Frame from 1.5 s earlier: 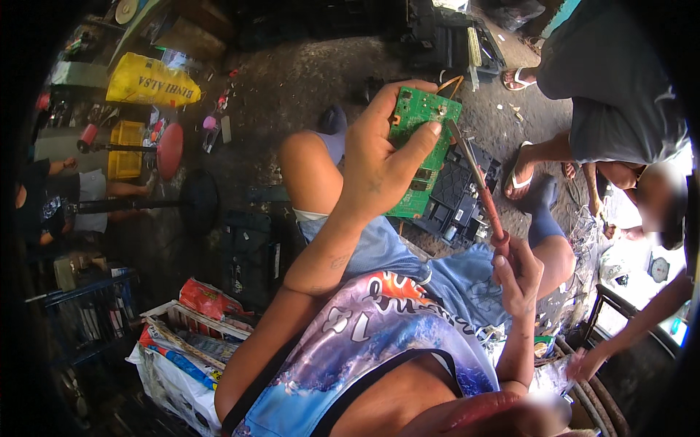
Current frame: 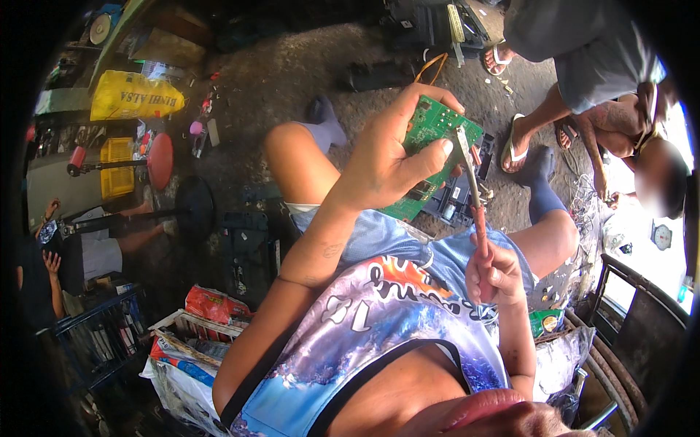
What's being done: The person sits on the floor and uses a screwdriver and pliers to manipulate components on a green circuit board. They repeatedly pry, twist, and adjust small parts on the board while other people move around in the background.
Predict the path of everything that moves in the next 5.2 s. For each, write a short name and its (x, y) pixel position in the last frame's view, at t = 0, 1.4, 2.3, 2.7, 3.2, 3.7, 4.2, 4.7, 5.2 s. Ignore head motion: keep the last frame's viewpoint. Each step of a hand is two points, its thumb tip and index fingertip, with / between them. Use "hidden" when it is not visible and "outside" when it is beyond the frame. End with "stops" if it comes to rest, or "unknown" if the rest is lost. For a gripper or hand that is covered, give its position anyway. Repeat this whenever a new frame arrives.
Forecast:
green circuit board with metal bracket: (431, 153) (427, 168) (402, 183) (399, 182) (407, 204) (428, 197) (434, 193) (443, 204) (430, 212)
large red-handled screwdriver: (479, 214) (481, 227) (499, 239) (497, 237) (489, 235) (552, 212) (550, 180) (590, 224) (542, 246)
left hand: (447, 143)/(448, 109) (446, 149)/(450, 117) (439, 186)/(455, 161) (434, 184)/(451, 165) (439, 201)/(457, 183) (445, 202)/(461, 179) (437, 218)/(449, 149) (432, 230)/(429, 180) (412, 231)/(414, 224)
right hand: (493, 272)/(470, 237) (493, 285)/(482, 249) (530, 283)/(506, 255) (525, 281)/(515, 247) (524, 282)/(527, 241) (495, 211)/(486, 198) (475, 186)/(465, 171) (483, 200)/(486, 171) (547, 255)/(561, 225)

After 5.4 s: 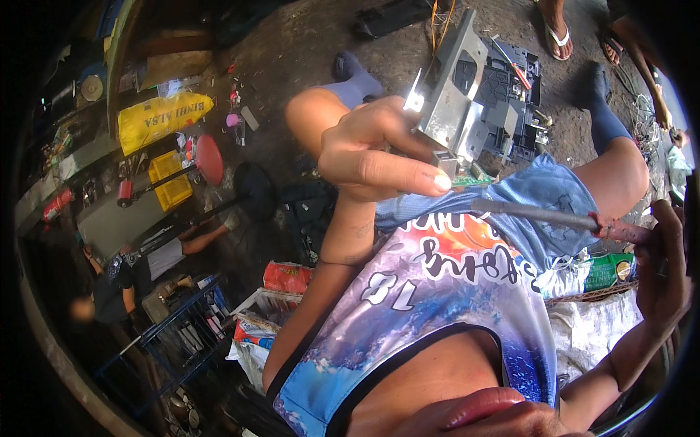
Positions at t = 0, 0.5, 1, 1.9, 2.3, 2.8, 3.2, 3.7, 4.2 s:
green circuit board with metal bracket: (457, 166) (444, 156) (434, 112) (473, 116) (473, 131) (461, 145) (448, 156) (430, 148) (429, 149)
large red-handled screwdriver: (602, 226) (593, 205) (561, 171) (542, 89) (553, 107) (601, 224) (575, 224) (576, 230) (562, 220)
left hand: (444, 192)/(445, 182) (449, 188)/(461, 184) (443, 138)/(450, 133) (487, 118)/(480, 102) (491, 130)/(481, 104) (463, 166)/(463, 166) (455, 181)/(462, 184) (448, 171)/(460, 182) (450, 173)/(462, 188)
right hand: (640, 243)/(656, 214) (636, 255)/(655, 230) (614, 238)/(636, 223) (552, 105)/(558, 120) (559, 144)/(550, 128) (621, 278)/(635, 222) (632, 268)/(635, 222) (615, 255)/(614, 211) (609, 250)/(607, 209)

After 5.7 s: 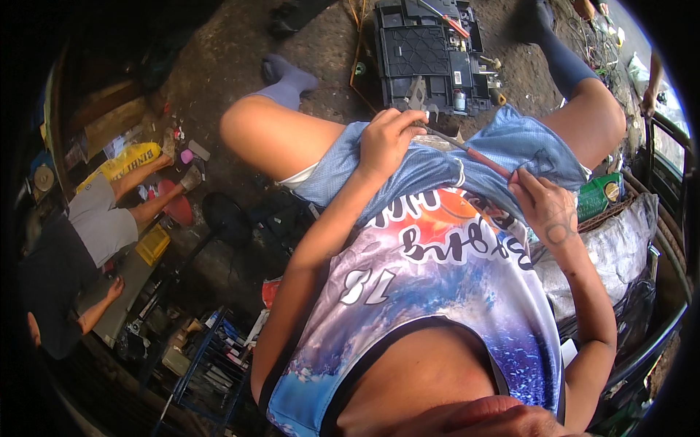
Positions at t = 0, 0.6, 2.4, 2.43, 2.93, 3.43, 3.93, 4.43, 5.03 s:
green circuit board with metal bracket: (413, 118) (424, 112) (422, 110) (416, 110) (402, 130) (421, 106) (411, 63) (386, 42) (411, 34)
large red-handled screwdriver: (476, 155) (485, 105) (573, 38) (600, 53) (621, 67) (646, 102) (586, 36) (525, 20) (555, 34)
left hand: (421, 129)/(422, 117) (438, 114)/(428, 101) (403, 91)/(394, 55) (395, 94)/(390, 54) (362, 76)/(396, 61) (422, 104)/(393, 29) (397, 43)/(394, 9) (383, 50)/(369, 5) (372, 54)/(372, 28)
right hand: (515, 185)/(521, 178) (510, 134)/(517, 140) (492, 97)/(515, 85) (504, 104)/(532, 88) (510, 111)/(549, 76) (519, 93)/(566, 90) (477, 98)/(519, 67) (482, 77)/(486, 72) (461, 97)/(493, 80)

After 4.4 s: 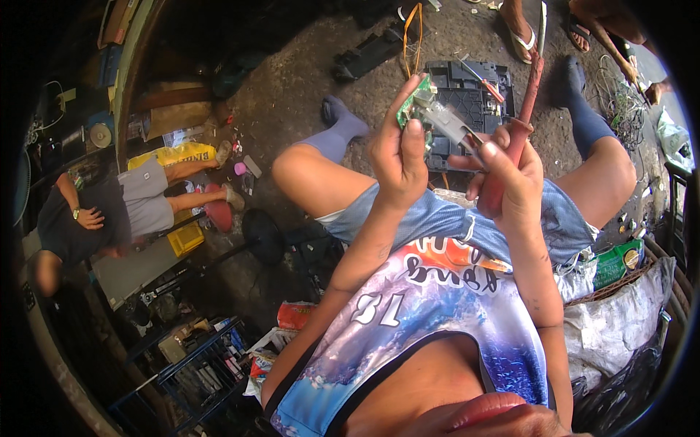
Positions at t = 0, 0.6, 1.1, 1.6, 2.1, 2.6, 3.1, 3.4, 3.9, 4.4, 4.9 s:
green circuit board with metal bracket: (419, 111) (439, 106) (464, 105) (465, 127) (456, 92) (443, 71) (477, 82) (462, 68) (448, 75) (442, 62) (453, 63)
large red-handled screwdriver: (530, 93) (555, 103) (550, 89) (558, 70) (560, 86) (516, 103) (512, 96) (510, 91) (510, 78) (492, 81) (445, 148)
left hand: (414, 118)/(410, 79) (408, 119)/(411, 98) (432, 117)/(427, 103) (433, 128)/(434, 117) (430, 110)/(433, 97) (439, 116)/(431, 93) (433, 107)/(435, 92) (426, 99)/(423, 89) (414, 100)/(414, 97) (404, 94)/(410, 85) (414, 96)/(416, 85)
right hand: (490, 144)/(497, 140) (473, 160)/(502, 147) (485, 154)/(509, 136) (502, 118)/(527, 112) (498, 136)/(523, 130) (475, 166)/(492, 162) (466, 172)/(488, 165) (451, 184)/(485, 153) (473, 159)/(486, 144) (476, 169)/(484, 140) (464, 178)/(467, 153)

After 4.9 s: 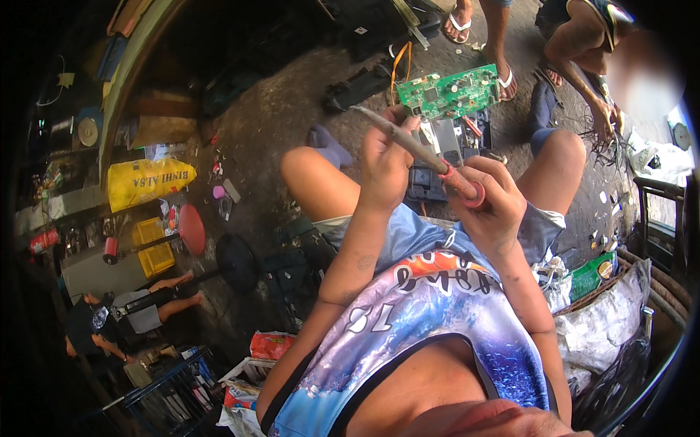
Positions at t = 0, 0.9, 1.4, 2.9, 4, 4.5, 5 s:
green circuit board with metal bracket: (448, 93) (416, 101) (418, 101) (432, 103) (442, 119) (433, 106) (407, 93)
large red-handled screwdriver: (437, 166) (445, 111) (430, 113) hidden hidden hidden hidden
left hand: (414, 119)/(415, 111) (391, 138)/(387, 119) (382, 133)/(382, 124) (397, 107)/(405, 103) (407, 122)/(415, 122) (395, 108)/(407, 111) (376, 100)/(380, 99)
right hand: (454, 193)/(458, 170) (449, 177)/(452, 162) (447, 176)/(452, 172) (634, 310)/(639, 271) (624, 286)/(626, 269) (561, 101)/(564, 100) (523, 105)/(523, 100)

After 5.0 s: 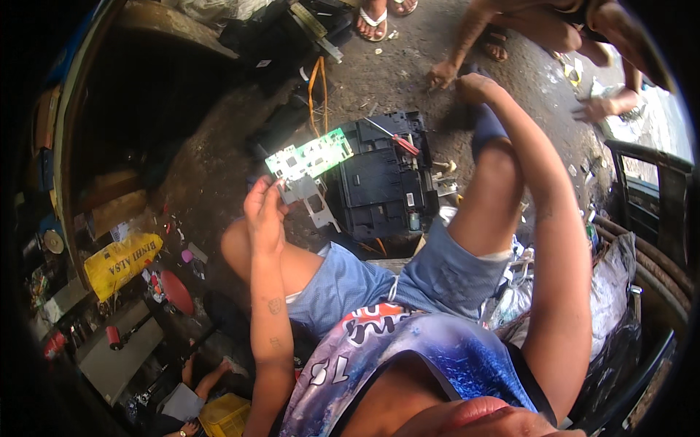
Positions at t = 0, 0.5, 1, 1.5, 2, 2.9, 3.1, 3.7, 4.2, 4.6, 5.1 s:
green circuit board with metal bracket: (310, 157) (312, 117) (279, 107) (283, 215) (317, 284) (327, 317) (317, 339) (329, 349) (344, 305) (329, 301) (329, 304)
dark metal pliers: (509, 76) (509, 76) (439, 99) (380, 292) (382, 360) (399, 378) (403, 373) (419, 365) (377, 386) (360, 394) (361, 388)
left hand: (277, 183)/(282, 176) (295, 138)/(298, 136) (268, 145)/(266, 136) (248, 253)/(252, 232) (287, 317)/(282, 291) (315, 333)/(307, 293) (328, 361)/(322, 303) (323, 363)/(342, 318) (343, 304)/(314, 259) (333, 305)/(310, 266) (336, 306)/(313, 283)
right hand: (461, 99)/(461, 91) (446, 108)/(429, 90) (453, 111)/(454, 105) (440, 291)/(398, 253) (437, 335)/(405, 298) (450, 345)/(411, 341) (457, 344)/(416, 345) (467, 345)/(419, 330) (426, 376)/(389, 327) (409, 381)/(375, 330) (408, 378)/(377, 320)

